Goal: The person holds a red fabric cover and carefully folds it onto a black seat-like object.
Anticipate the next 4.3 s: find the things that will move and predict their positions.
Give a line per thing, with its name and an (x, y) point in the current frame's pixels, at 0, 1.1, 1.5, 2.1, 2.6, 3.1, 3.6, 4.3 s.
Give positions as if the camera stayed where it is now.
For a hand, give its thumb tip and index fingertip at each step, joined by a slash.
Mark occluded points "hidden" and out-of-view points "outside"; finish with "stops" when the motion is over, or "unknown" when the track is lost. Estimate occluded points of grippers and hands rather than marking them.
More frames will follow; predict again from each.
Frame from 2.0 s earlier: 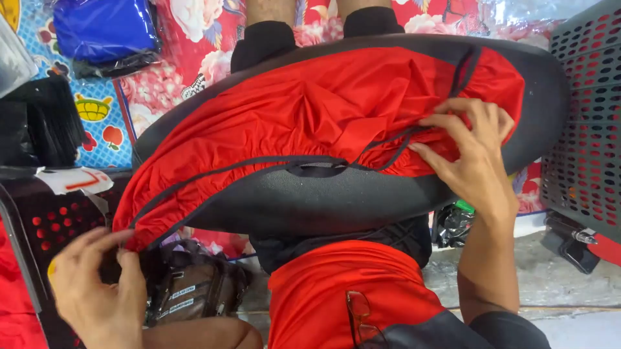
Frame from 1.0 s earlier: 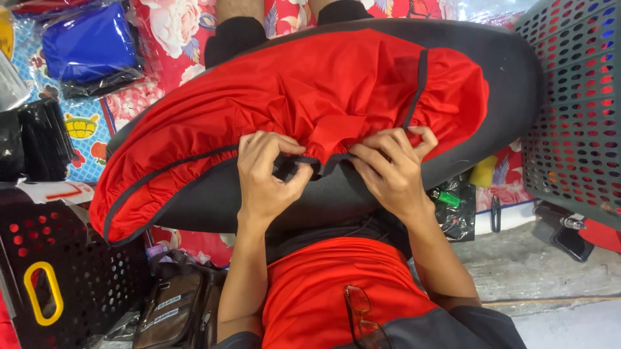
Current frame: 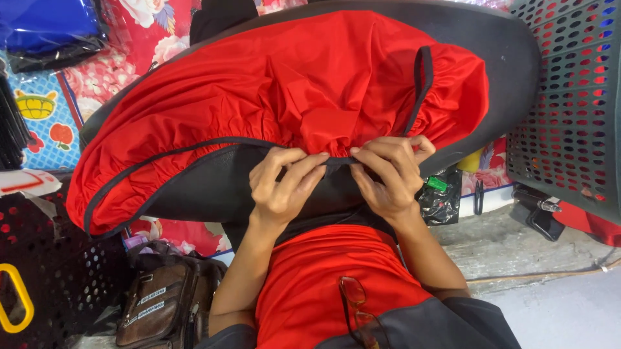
left hand: (325, 156)/(325, 152) (321, 156)/(320, 163) (322, 155)/(320, 162) (327, 153)/(326, 147) (320, 150)/(331, 155) (313, 152)/(321, 168) (320, 156)/(326, 157) (316, 152)/(325, 157)
right hand: (354, 151)/(351, 150) (349, 160)/(343, 166) (348, 161)/(346, 159) (350, 156)/(347, 150) (350, 161)/(338, 156) (345, 152)/(337, 154) (347, 153)/(337, 151) (331, 164)/(331, 153)

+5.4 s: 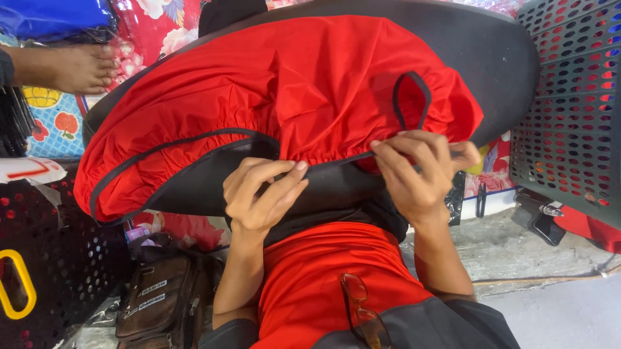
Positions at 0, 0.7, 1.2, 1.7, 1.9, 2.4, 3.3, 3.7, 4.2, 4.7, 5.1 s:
red fabric seat cover with black trim: (286, 102) (281, 119) (273, 111) (268, 118) (263, 118) (266, 119) (269, 118) (271, 126) (270, 126) (264, 122) (269, 125)
left hand: (304, 170)/(307, 166) (243, 190)/(244, 185) (286, 173)/(288, 164) (246, 166)/(252, 183) (246, 167)/(252, 183) (260, 169)/(264, 182) (306, 160)/(311, 165) (215, 168)/(222, 187) (212, 166)/(219, 172) (237, 158)/(249, 169) (214, 158)/(224, 171)
right hand: (379, 142)/(373, 148) (456, 165)/(444, 153) (377, 155)/(373, 147) (447, 128)/(439, 153) (437, 124)/(429, 149) (410, 135)/(408, 159) (407, 141)/(401, 136) (472, 139)/(462, 143) (464, 135)/(458, 139) (454, 135)/(442, 155) (469, 125)/(461, 152)

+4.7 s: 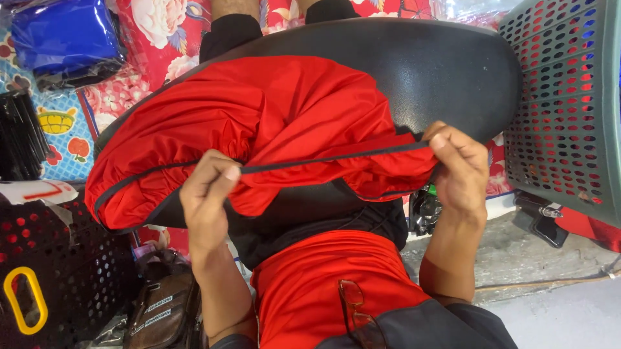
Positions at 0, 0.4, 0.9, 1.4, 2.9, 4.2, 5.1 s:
red fabric seat cover with black trim: (257, 134) (262, 136) (255, 131) (259, 129) (298, 133) (315, 140) (314, 140)
left hand: (233, 167)/(245, 177) (212, 169)/(221, 181) (303, 192)/(293, 157) (270, 161)/(277, 159) (243, 161)/(255, 171) (233, 189)/(240, 175) (264, 185)/(257, 185)
right hand: (437, 138)/(428, 157) (451, 127)/(445, 153) (381, 174)/(376, 169) (398, 162)/(401, 176) (431, 134)/(423, 160) (413, 141)/(418, 150) (388, 138)/(385, 151)

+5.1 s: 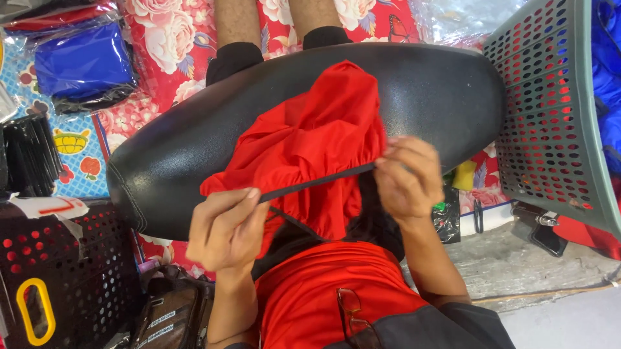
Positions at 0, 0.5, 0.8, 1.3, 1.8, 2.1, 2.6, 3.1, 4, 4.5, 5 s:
red fabric seat cover with black trim: (310, 150) (339, 149) (341, 150) (342, 156) (341, 160) (340, 158) (312, 157) (296, 156) (290, 154) (296, 151) (312, 151)
left hand: (264, 192)/(258, 192) (215, 185)/(219, 196) (219, 195)/(217, 201) (269, 183)/(274, 192) (233, 167)/(242, 191) (273, 180)/(275, 181) (202, 185)/(211, 203) (186, 200)/(189, 188) (279, 161)/(280, 158) (231, 161)/(232, 172) (205, 169)/(206, 183)
right hand: (379, 148)/(376, 160) (417, 138)/(413, 145) (418, 148)/(414, 153) (380, 163)/(377, 168) (415, 133)/(412, 155) (382, 157)/(381, 162) (388, 149)/(378, 156) (374, 147)/(372, 131) (360, 140)/(356, 139) (380, 141)/(377, 144) (425, 117)/(429, 129)

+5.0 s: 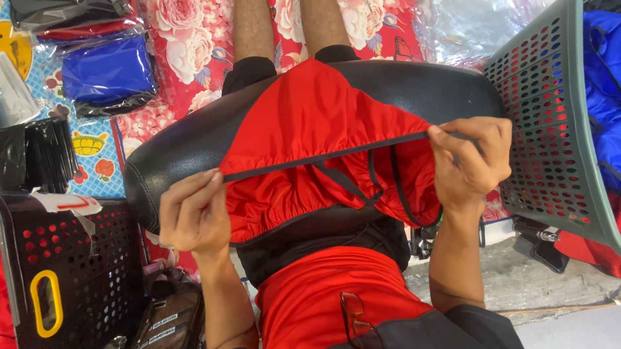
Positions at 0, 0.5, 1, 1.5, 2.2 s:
left hand: (217, 170)/(218, 183) (273, 163)/(277, 166) (269, 160)/(276, 159) (276, 170)/(278, 162) (273, 171)/(272, 164)
right hand: (430, 125)/(434, 136) (379, 157)/(377, 150) (439, 161)/(441, 156) outside (539, 236)/(565, 254)

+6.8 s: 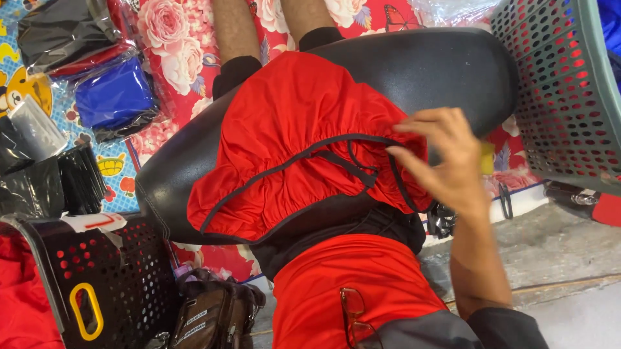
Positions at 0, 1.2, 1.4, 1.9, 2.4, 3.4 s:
red fabric seat cover with black trim: (303, 145) (290, 150) (293, 150) (287, 147) (286, 150) (292, 149)
right hand: (394, 149)/(400, 128) (406, 119)/(401, 128) (414, 119)/(407, 126) (344, 150)/(332, 145) (302, 158)/(304, 157) (349, 141)/(336, 138)

